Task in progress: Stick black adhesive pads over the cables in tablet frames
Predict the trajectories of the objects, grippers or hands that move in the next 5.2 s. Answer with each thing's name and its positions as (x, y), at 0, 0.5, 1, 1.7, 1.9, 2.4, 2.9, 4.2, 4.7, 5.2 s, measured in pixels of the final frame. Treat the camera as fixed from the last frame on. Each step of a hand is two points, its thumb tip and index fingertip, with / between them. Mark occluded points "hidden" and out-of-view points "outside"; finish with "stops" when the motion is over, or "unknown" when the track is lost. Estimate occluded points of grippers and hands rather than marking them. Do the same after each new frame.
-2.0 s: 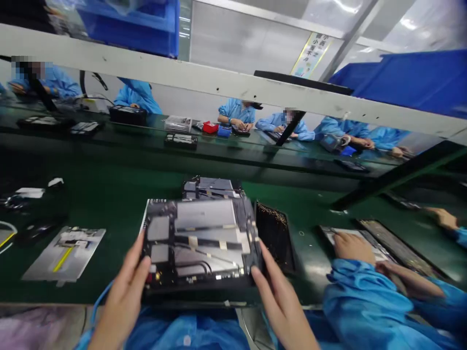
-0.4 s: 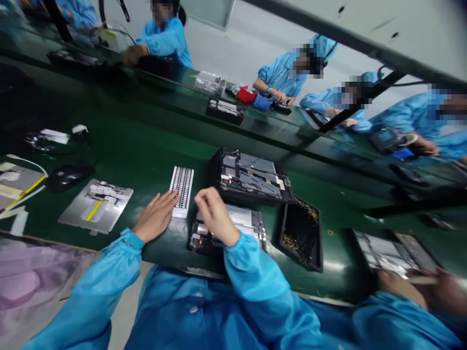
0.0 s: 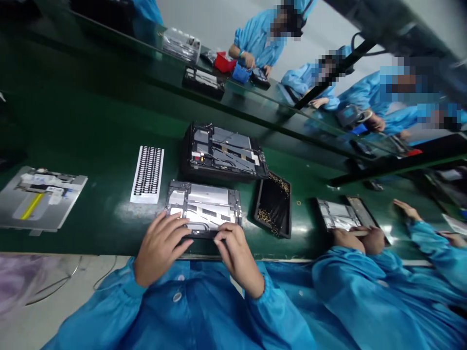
left hand: (185, 238)/(187, 231) (191, 237)/(190, 234) (190, 237)/(193, 234) (191, 236)/(192, 234) (188, 236)/(190, 234) (187, 236)/(191, 235) (187, 236)/(191, 235) (191, 236)/(194, 236) (190, 236)/(194, 238) (132, 202)/(144, 187)
right hand: (219, 240)/(215, 240) (198, 238)/(194, 237) (197, 238)/(191, 234) (201, 237)/(198, 235) (198, 236)/(197, 236) (198, 237)/(197, 236) (197, 236)/(195, 236) (202, 236)/(200, 234) (201, 248)/(196, 234) (174, 228)/(169, 223)

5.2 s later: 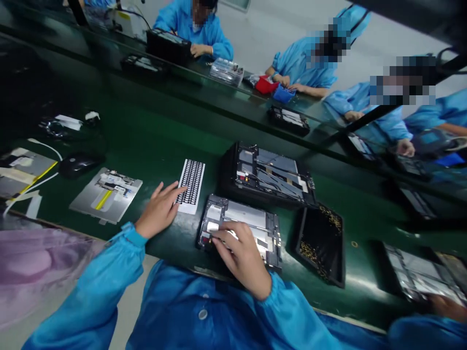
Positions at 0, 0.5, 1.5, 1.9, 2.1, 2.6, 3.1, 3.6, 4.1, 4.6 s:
left hand: (178, 206)/(189, 194) (173, 204)/(179, 181) (257, 258)/(260, 260) (256, 259)/(259, 259) (257, 258)/(260, 259) (261, 258)/(262, 260) (262, 257)/(262, 260) (262, 257)/(262, 260) (259, 259)/(263, 257) (215, 236)/(212, 216)
right hand: (214, 240)/(210, 234) (180, 201)/(179, 200) (269, 262)/(264, 260) (267, 262)/(261, 258) (267, 262)/(261, 257) (276, 263)/(270, 259) (273, 262)/(268, 258) (274, 264)/(267, 258) (263, 273)/(264, 255) (281, 257)/(283, 244)

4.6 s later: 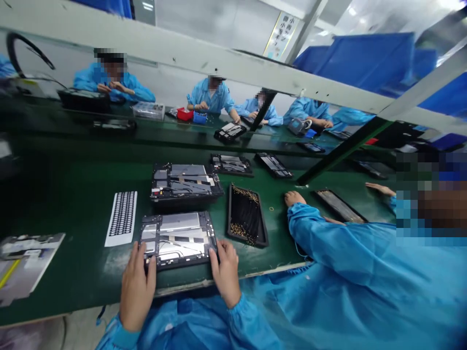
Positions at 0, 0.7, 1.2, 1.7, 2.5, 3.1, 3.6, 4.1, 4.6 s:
black tablet frame with silver battery: (177, 240) (184, 175) (176, 174) (134, 147) stops
stack of black tablet frames: (185, 187) (185, 187) (176, 188) (133, 156) stops
black tablet frame with silver battery: (232, 164) (232, 164) (232, 164) (232, 164) (206, 157) (174, 222) (181, 221) stops
left hand: (152, 260)/(145, 241) (163, 188)/(150, 175) (133, 176)/(146, 180) (113, 151)/(115, 147) (192, 161)/(187, 159) (154, 248)/(141, 225) (137, 273)/(131, 249) (107, 249)/(109, 224) (110, 251)/(114, 228)
right hand: (214, 251)/(214, 239) (220, 181)/(218, 181) (207, 176)/(197, 183) (191, 152)/(187, 158) (231, 155)/(231, 156) (202, 227)/(204, 219) (199, 244)/(208, 227) (114, 243)/(115, 243) (114, 241)/(115, 237)

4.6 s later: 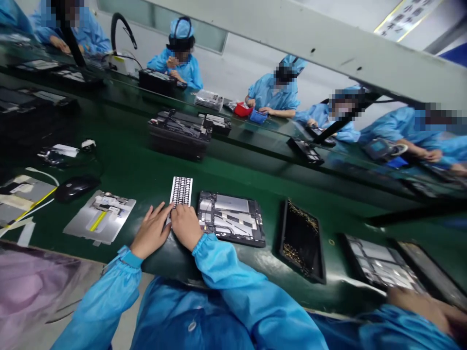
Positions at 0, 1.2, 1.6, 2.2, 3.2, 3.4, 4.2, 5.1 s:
left hand: (168, 223)/(174, 204) (221, 234)/(220, 232) (220, 234)/(220, 233) (221, 234)/(222, 234) (173, 225)/(184, 212) (174, 228)/(184, 213) (207, 230)/(210, 220) (246, 234)/(247, 234)
right hand: (172, 216)/(171, 212) (227, 236)/(223, 235) (226, 236)/(222, 235) (233, 237)/(229, 233) (204, 235)/(201, 231) (179, 229)/(179, 230) (254, 234)/(250, 233) (253, 236)/(249, 236)

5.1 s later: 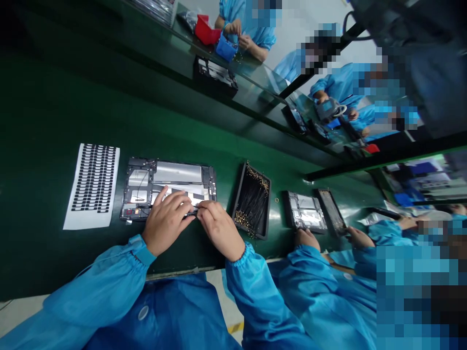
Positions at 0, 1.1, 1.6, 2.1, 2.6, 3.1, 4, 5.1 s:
black tablet frame with silver battery: (169, 191) (169, 191) (169, 191) (176, 158) (169, 111) (168, 154) (170, 167) (175, 175)
left hand: (191, 214)/(192, 214) (196, 213)/(196, 217) (182, 218)/(187, 204) (145, 171)/(143, 153) (144, 128)/(138, 115) (135, 167)/(133, 151) (133, 179)/(126, 162) (85, 244)/(66, 212)
right hand: (198, 217)/(195, 216) (205, 219)/(199, 214) (205, 226)/(204, 210) (207, 183)/(207, 172) (193, 139)/(193, 132) (200, 174)/(201, 169) (204, 187)/(206, 184) (175, 230)/(174, 215)

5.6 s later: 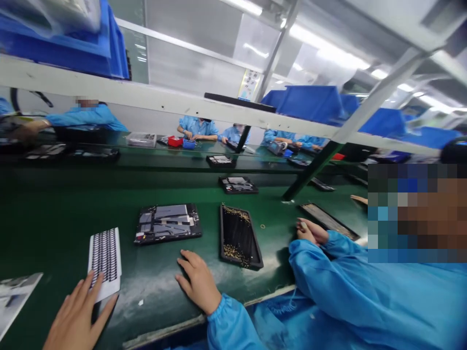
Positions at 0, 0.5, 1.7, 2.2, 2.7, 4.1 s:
black tablet frame with silver battery: (238, 185) (238, 185) (224, 182) (219, 183) (183, 287) (169, 272)
right hand: (179, 278)/(176, 261) (180, 284)/(177, 269) (243, 181)/(246, 180) (237, 176)/(238, 179) (227, 287)/(225, 273) (169, 285)/(165, 288)

